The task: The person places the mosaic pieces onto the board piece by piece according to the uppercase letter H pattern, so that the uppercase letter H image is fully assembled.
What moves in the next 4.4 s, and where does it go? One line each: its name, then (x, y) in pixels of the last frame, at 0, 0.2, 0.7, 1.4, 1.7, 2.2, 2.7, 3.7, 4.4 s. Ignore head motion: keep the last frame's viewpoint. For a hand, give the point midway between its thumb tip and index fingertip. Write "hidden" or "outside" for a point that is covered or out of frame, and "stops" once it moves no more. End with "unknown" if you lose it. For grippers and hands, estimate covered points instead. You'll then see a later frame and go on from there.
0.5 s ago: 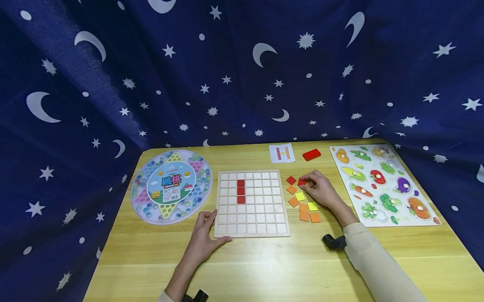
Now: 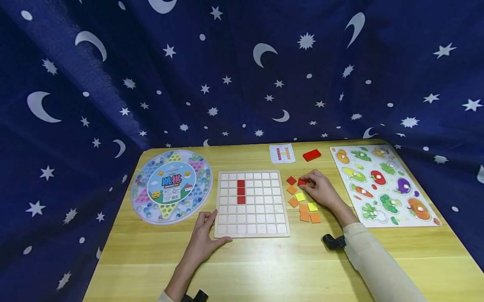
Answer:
red square mosaic tile: (302, 182) (301, 182) (286, 181) (253, 195) (243, 204) (242, 208) stops
right hand: (306, 184) (306, 183) (290, 183) (257, 197) (246, 207) (245, 212) stops

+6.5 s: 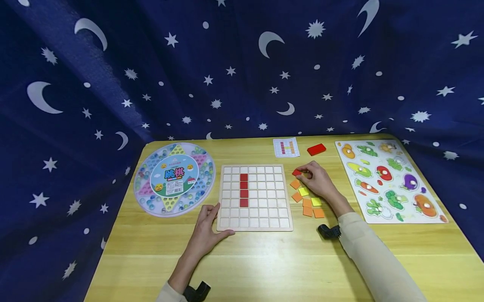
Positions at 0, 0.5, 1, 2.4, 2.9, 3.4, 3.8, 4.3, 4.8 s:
red square mosaic tile: (296, 173) (297, 172) (298, 171) (299, 171) (298, 171) (285, 174) (262, 187) (245, 208) (245, 209)
right hand: (304, 174) (305, 173) (305, 173) (306, 173) (305, 172) (290, 177) (268, 190) (250, 211) (250, 213)

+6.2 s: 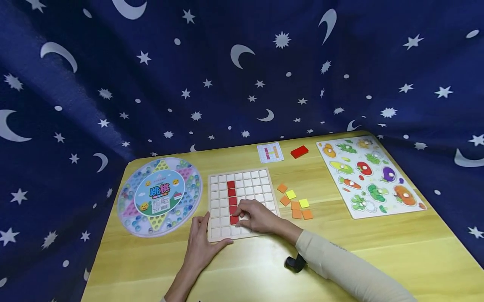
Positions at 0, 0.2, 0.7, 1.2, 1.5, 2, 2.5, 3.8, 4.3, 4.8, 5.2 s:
right hand: (240, 225) (239, 224) (240, 224) (239, 224) (243, 219) (274, 201) (297, 197) stops

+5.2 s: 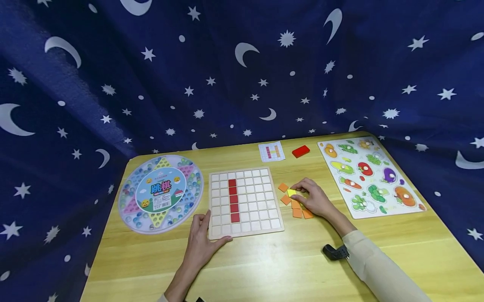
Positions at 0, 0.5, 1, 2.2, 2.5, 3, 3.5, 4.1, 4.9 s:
yellow square mosaic tile: (292, 193) (291, 192) (273, 189) (243, 198) stops
right hand: (298, 195) (297, 194) (280, 192) (248, 201) (248, 201) (248, 201) (248, 201) (248, 202) (277, 199)

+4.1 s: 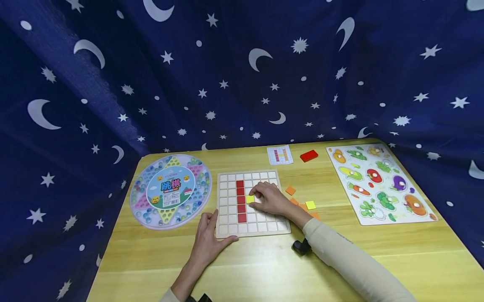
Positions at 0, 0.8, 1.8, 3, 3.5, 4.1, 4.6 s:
right hand: (255, 203) (284, 202) (313, 204) stops

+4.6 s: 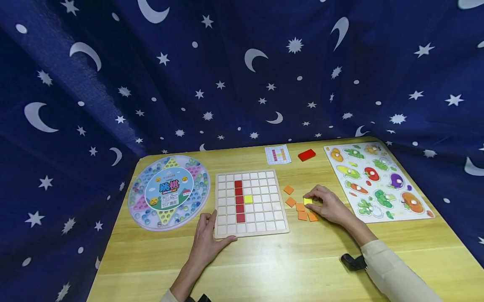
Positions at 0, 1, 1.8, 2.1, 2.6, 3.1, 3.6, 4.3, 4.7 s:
yellow square mosaic tile: (308, 201) (289, 195) (258, 197) stops
right hand: (312, 204) (292, 199) (261, 200) (259, 200) (259, 201) (259, 201) (260, 201) (265, 203) (287, 200)

